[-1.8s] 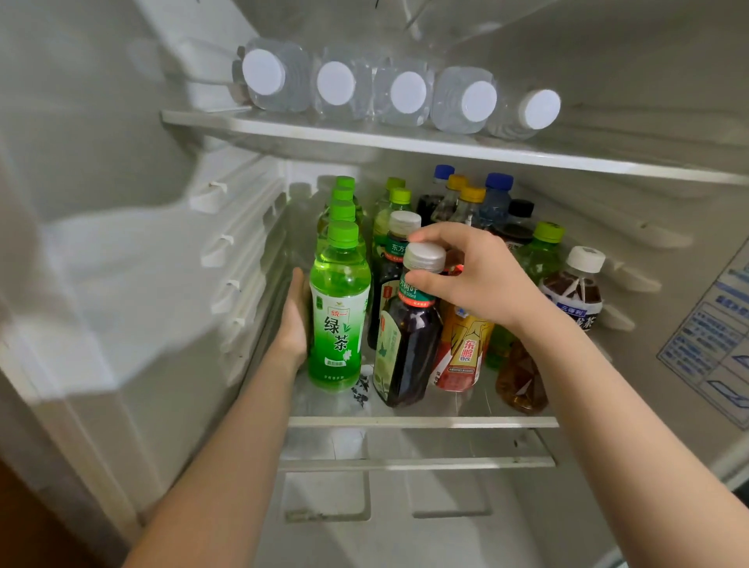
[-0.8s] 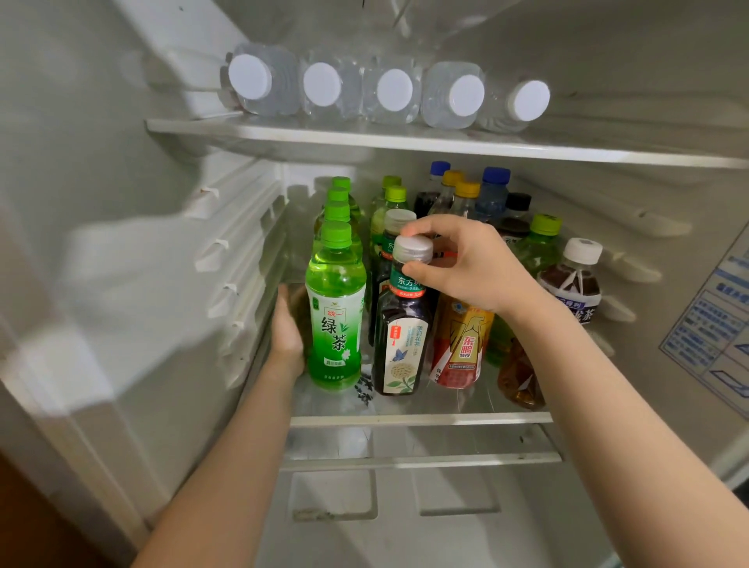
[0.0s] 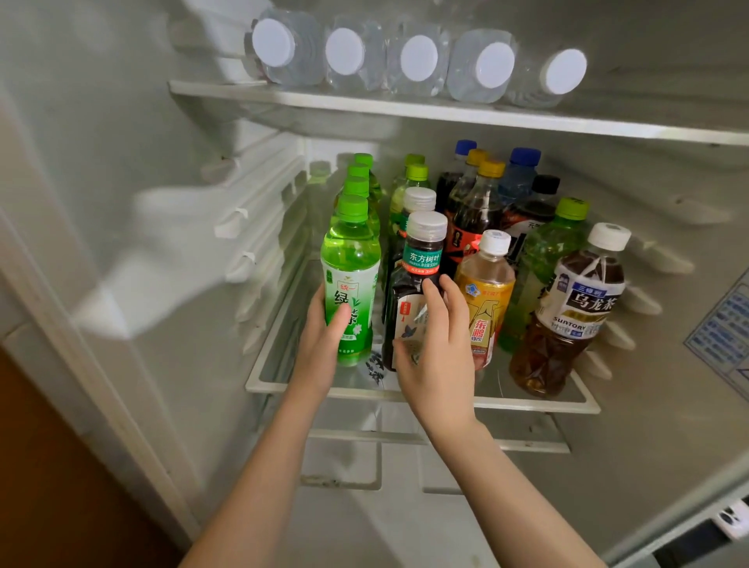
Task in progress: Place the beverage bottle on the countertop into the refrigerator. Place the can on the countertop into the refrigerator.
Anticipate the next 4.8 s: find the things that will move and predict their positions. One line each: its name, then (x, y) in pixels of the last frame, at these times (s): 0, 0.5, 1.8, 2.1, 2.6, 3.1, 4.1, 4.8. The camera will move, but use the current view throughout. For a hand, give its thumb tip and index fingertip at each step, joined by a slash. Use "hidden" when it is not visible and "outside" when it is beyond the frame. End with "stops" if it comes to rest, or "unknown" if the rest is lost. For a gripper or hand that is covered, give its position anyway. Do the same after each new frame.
left hand: (352, 304)/(346, 278) (352, 313)/(311, 283) (420, 347)/(376, 307) (408, 378)/(384, 347) (375, 417)/(341, 376) (402, 566)/(399, 524) unknown
right hand: (409, 341)/(430, 280) (425, 356)/(458, 312) (445, 356)/(505, 325) (476, 415)/(507, 368) (522, 414)/(571, 383) outside unknown

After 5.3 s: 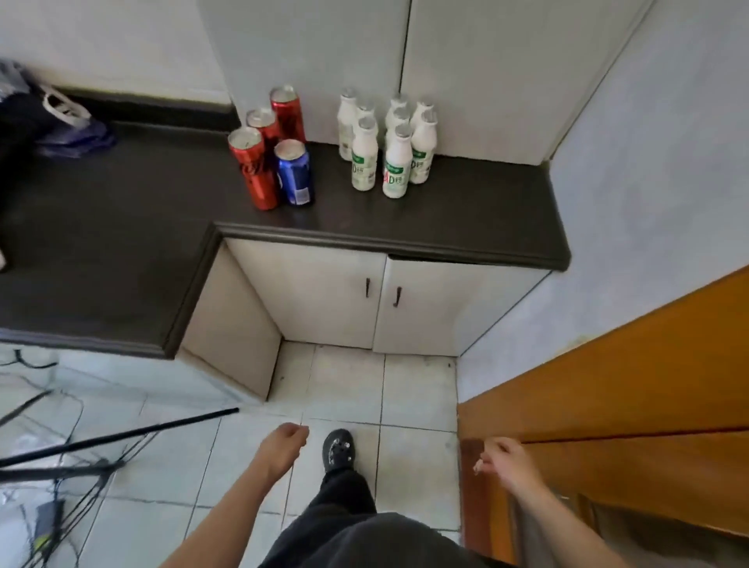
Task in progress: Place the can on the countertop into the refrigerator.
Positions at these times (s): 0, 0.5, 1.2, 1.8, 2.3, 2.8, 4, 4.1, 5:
tall red cola can: (255, 170) (255, 170) (255, 170) (254, 164) (223, 186) (164, 318) hidden hidden hidden
blue cola can: (294, 173) (294, 173) (294, 173) (293, 168) (291, 167) (197, 224) hidden hidden hidden
left hand: (305, 433)/(306, 444) (362, 199)/(370, 196) (262, 158)/(228, 145) (268, 154)/(235, 132) (221, 161)/(189, 147) (131, 293)/(88, 306) unknown
right hand: (484, 444)/(481, 445) (464, 253)/(460, 247) (338, 155)/(333, 145) (278, 175)/(295, 143) (275, 172)/(286, 141) (180, 220)/(176, 197) unknown

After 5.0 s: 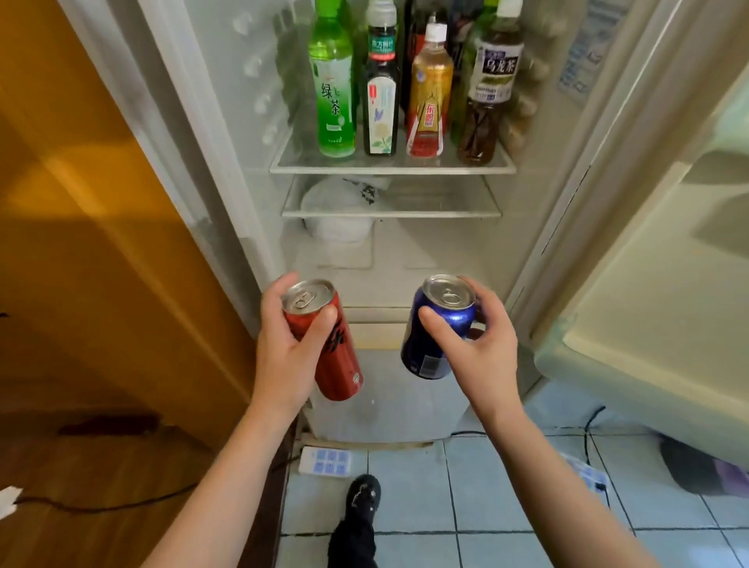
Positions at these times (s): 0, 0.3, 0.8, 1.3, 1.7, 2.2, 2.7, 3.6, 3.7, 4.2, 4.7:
tall red cola can: (324, 341) (313, 195) (289, 105) (297, 104) (294, 97) (294, 108) (295, 104) (294, 102) (294, 102) hidden hidden
blue cola can: (438, 327) (410, 211) (380, 131) (371, 115) (375, 117) (380, 133) (382, 133) (379, 131) (379, 131) hidden hidden
left hand: (333, 311)/(302, 273) (320, 171)/(294, 144) (297, 77)/(266, 54) (307, 74)/(278, 52) (312, 106)/(273, 66) (310, 138)/(281, 110) (310, 141)/(293, 124) (368, 215)/(372, 212) (399, 245)/(403, 244) (479, 447)/(477, 444) outside
right hand: (422, 316)/(449, 282) (399, 198)/(424, 171) (368, 115)/(390, 97) (359, 100)/(378, 78) (358, 105)/(380, 84) (359, 148)/(392, 116) (362, 152)/(398, 118) (417, 234)/(437, 209) (435, 263)/(451, 240) outside outside

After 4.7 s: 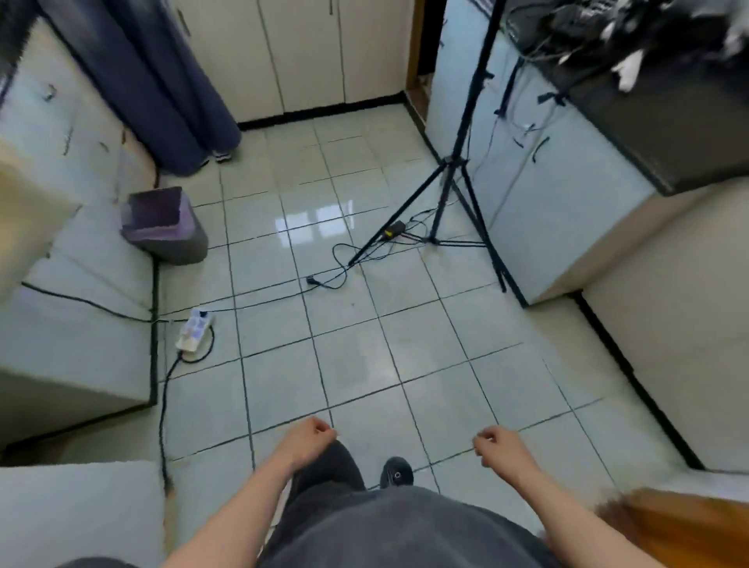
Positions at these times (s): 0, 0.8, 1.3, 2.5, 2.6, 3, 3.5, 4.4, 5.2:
tall red cola can: hidden outside outside outside outside outside outside (662, 305) outside
tall red cola can: hidden outside outside outside outside outside outside (674, 236) (276, 513)
left hand: (333, 435)/(332, 443) (614, 290)/(603, 293) (735, 248)/(735, 253) outside outside outside outside (668, 280)/(603, 287) outside
right hand: (471, 440)/(473, 443) (724, 429)/(716, 431) outside outside outside outside outside (686, 214)/(656, 210) (249, 545)/(213, 525)

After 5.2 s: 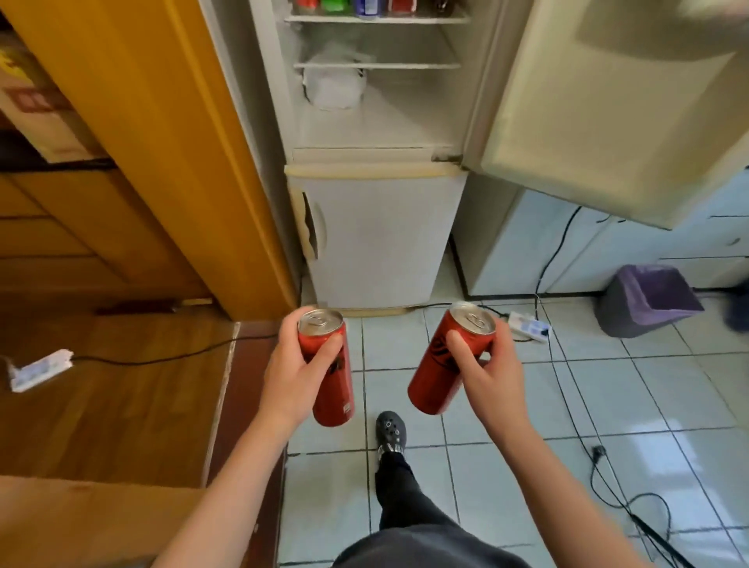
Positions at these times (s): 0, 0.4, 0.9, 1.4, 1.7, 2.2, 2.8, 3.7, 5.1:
tall red cola can: (328, 368) (348, 157) (341, 54) outside outside outside outside outside outside
tall red cola can: (451, 358) (439, 158) (413, 83) outside outside outside outside outside outside
left hand: (339, 332)/(319, 303) (347, 158)/(326, 140) (343, 69)/(328, 54) outside outside outside outside outside (313, 3)/outside
right hand: (448, 335)/(463, 314) (433, 144)/(446, 125) (411, 72)/(419, 60) outside outside outside outside outside outside

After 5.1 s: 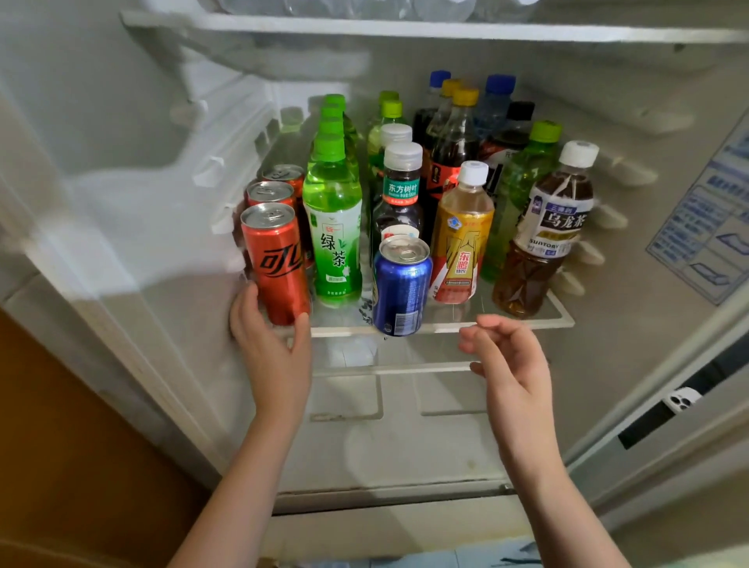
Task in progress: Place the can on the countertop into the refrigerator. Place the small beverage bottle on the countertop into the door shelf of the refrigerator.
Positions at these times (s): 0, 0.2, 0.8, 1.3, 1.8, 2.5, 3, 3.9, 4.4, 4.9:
left hand: (300, 316)/(255, 287) (324, 359)/(302, 333) outside outside unknown
right hand: (469, 330)/(473, 321) (496, 357)/(500, 347) outside unknown

